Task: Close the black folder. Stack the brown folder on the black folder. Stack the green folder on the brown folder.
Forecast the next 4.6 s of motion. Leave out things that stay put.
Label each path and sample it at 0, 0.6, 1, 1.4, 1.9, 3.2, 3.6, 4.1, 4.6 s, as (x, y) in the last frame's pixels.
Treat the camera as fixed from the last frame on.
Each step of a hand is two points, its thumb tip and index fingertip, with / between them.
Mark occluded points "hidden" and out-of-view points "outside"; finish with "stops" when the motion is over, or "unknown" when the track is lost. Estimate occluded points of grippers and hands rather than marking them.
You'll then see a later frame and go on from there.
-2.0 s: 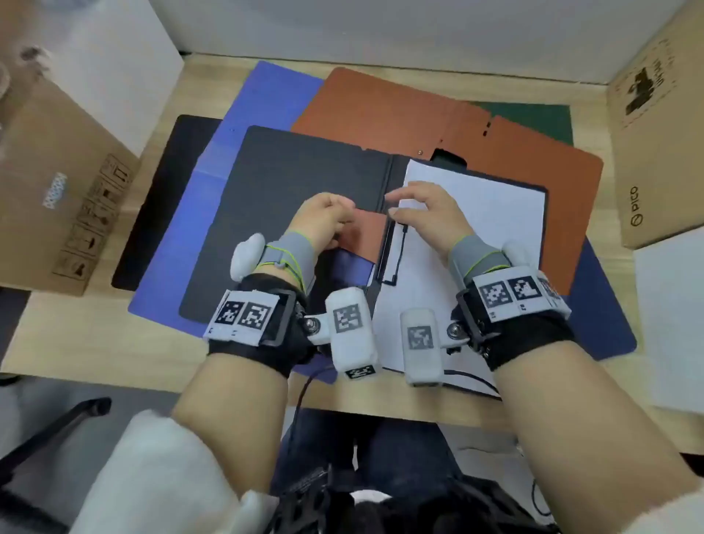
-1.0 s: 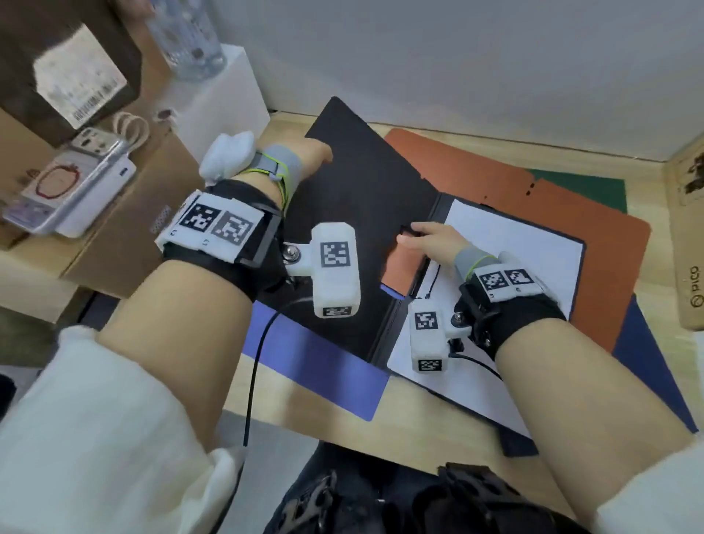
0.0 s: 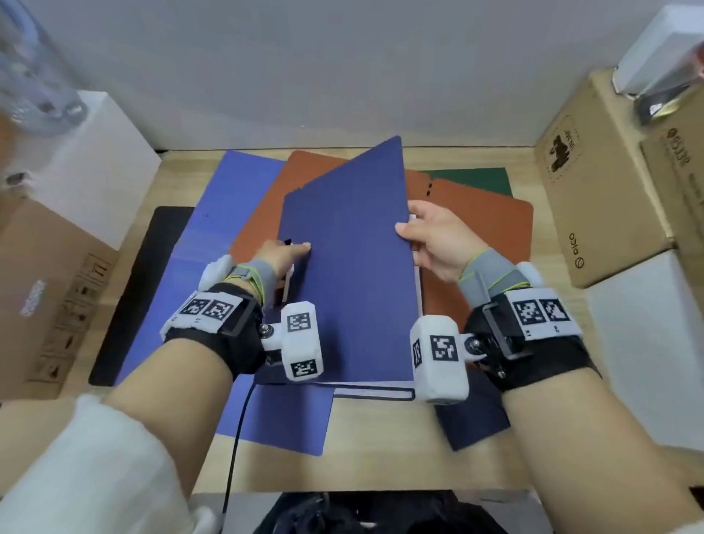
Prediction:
navy folder with black lining: (352, 270) (300, 298) (296, 299) (296, 299) (287, 283) (329, 341) (329, 341) (300, 380) (426, 414)
brown folder: (456, 209) (456, 209) (408, 243) (406, 243) (412, 213) (359, 207) (293, 278) (289, 279) (446, 293)
left hand: (315, 246)/(303, 259) (324, 296)/(266, 250) (319, 295)/(261, 250) (314, 302)/(262, 252) (302, 276)/(253, 238) (315, 219)/(343, 191) (244, 293)/(236, 267) (258, 291)/(255, 287) (395, 311)/(392, 291)
right hand: (396, 232)/(379, 217) (374, 276)/(377, 256) (366, 281)/(377, 260) (353, 253)/(355, 262) (373, 247)/(388, 205) (367, 224)/(393, 183) (335, 289)/(362, 257) (339, 284)/(371, 278) (494, 288)/(510, 284)

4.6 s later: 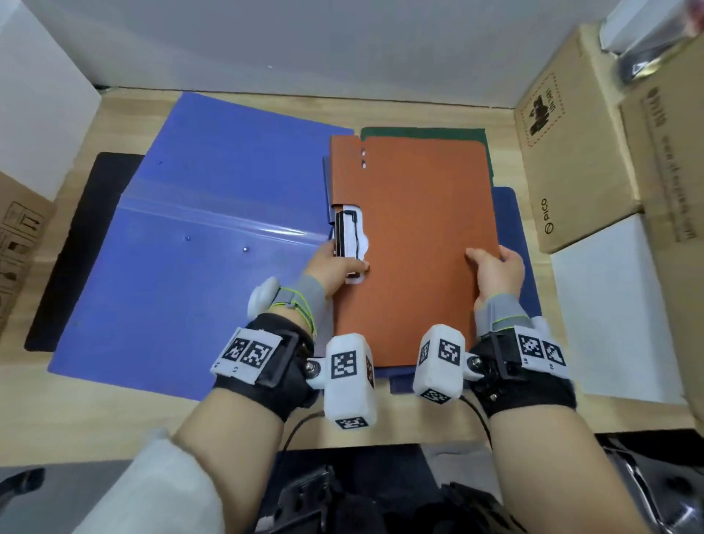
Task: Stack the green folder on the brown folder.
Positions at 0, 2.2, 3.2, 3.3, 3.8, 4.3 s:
navy folder with black lining: (391, 371) (440, 375) stops
brown folder: (416, 248) (518, 207) stops
dark green folder: (424, 133) (424, 133) (389, 164) (400, 161) (441, 169) (483, 261)
left hand: (363, 271)/(360, 250) (374, 221)/(384, 224) (355, 123)/(383, 143) (367, 129)/(399, 142) (350, 196)/(354, 216) (407, 262)/(420, 248)
right hand: (464, 248)/(479, 245) (411, 289)/(432, 219) (363, 138)/(351, 152) (378, 146)/(372, 153) (513, 188)/(505, 157) (512, 294)/(532, 288)

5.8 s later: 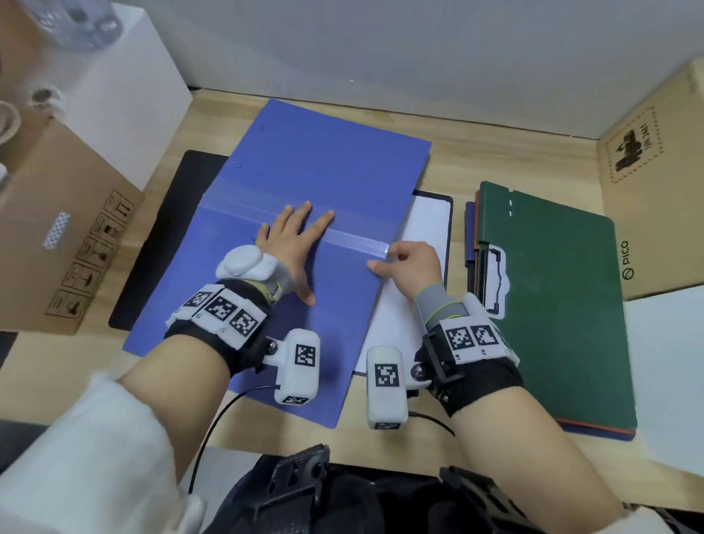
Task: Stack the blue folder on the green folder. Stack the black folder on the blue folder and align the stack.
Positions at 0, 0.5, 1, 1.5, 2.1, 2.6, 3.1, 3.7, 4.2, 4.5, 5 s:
bright blue folder: (297, 237) (333, 238) (371, 102) (372, 155) (515, 284) (541, 295) (553, 299) stops
olive green folder with black lining: (171, 231) (171, 231) (171, 231) (171, 231) (171, 231) (171, 231) (171, 231) (291, 258) (290, 252) (270, 236) (300, 237)
left hand: (312, 303)/(327, 212) (323, 210)/(313, 142) (264, 25)/(234, 39) (324, 176)/(349, 144) (466, 280)/(461, 255) (520, 302)/(489, 262) (388, 263)/(368, 241) (177, 316)/(139, 329) (161, 308)/(171, 298) (217, 271)/(228, 264) (288, 255)/(270, 231)
right hand: (364, 263)/(373, 258) (367, 148)/(377, 141) (447, 91)/(437, 57) (395, 260)/(391, 195) (583, 269)/(613, 269) (570, 316)/(590, 305) (450, 248)/(449, 227) (255, 298)/(255, 273) (262, 296)/(255, 275) (237, 225)/(239, 239) (313, 202)/(294, 202)

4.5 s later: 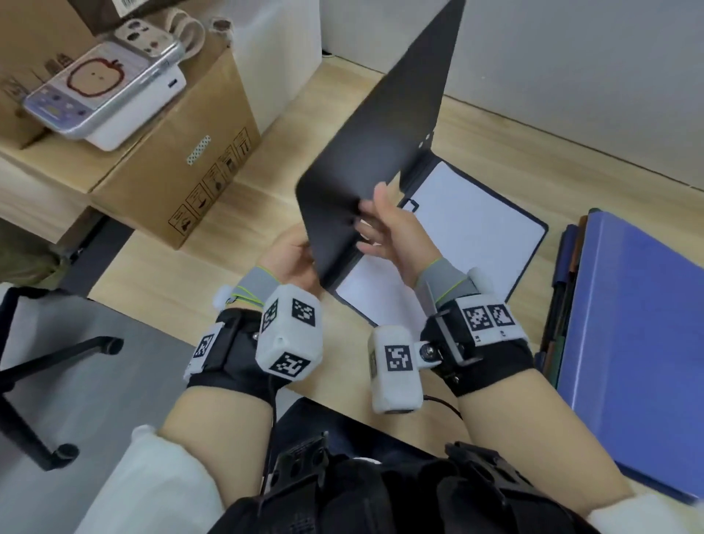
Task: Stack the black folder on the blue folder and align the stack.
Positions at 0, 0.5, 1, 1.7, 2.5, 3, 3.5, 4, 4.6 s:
navy folder with black lining: (564, 255) (564, 255) (564, 255) (564, 255) hidden hidden hidden hidden (665, 78)
brown folder: (579, 248) (579, 248) (579, 248) (579, 248) hidden hidden hidden hidden (664, 92)
dark green folder: (553, 358) hidden hidden hidden hidden hidden hidden hidden outside
bright blue folder: (644, 347) (644, 347) (644, 347) (644, 347) (644, 347) (644, 347) outside (526, 224) (646, 131)
olive green folder with black lining: (396, 204) (414, 213) (432, 193) (409, 236) (617, 294) (619, 342) (636, 345) (603, 300) (605, 227)
left hand: (342, 223)/(343, 220) (405, 226)/(381, 202) (429, 204)/(393, 213) (360, 232)/(350, 236) (556, 253)/(569, 243) (604, 310)/(595, 316) (622, 310)/(618, 326) (557, 293)/(555, 262) (550, 248)/(518, 179)
right hand: (372, 185)/(355, 200) (465, 179)/(434, 177) (524, 167)/(450, 190) (461, 257)/(472, 260) (698, 307)/(692, 317) (677, 374)/(685, 371) (683, 361)/(694, 363) (660, 305)/(615, 320) (658, 256)/outside

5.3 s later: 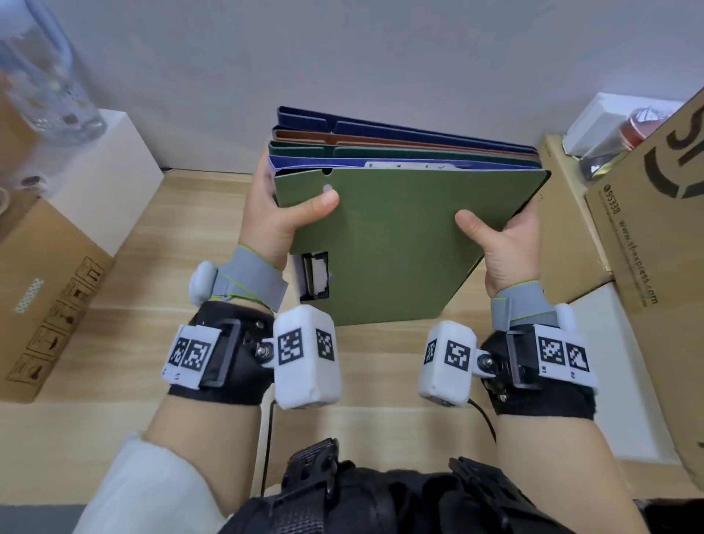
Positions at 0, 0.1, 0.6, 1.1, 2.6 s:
bright blue folder: (396, 164) (397, 160) (394, 161) (407, 159) (412, 214)
olive green folder with black lining: (396, 240) (398, 234) (395, 239) (405, 230) (461, 247)
left hand: (337, 202)/(316, 171) (349, 197)/(319, 160) (322, 114)/(291, 90) (356, 222)/(325, 186) (440, 261)/(414, 261)
right hand: (454, 215)/(490, 180) (456, 208)/(492, 173) (525, 140)/(503, 137) (476, 188)/(497, 170) (494, 272)/(499, 267)

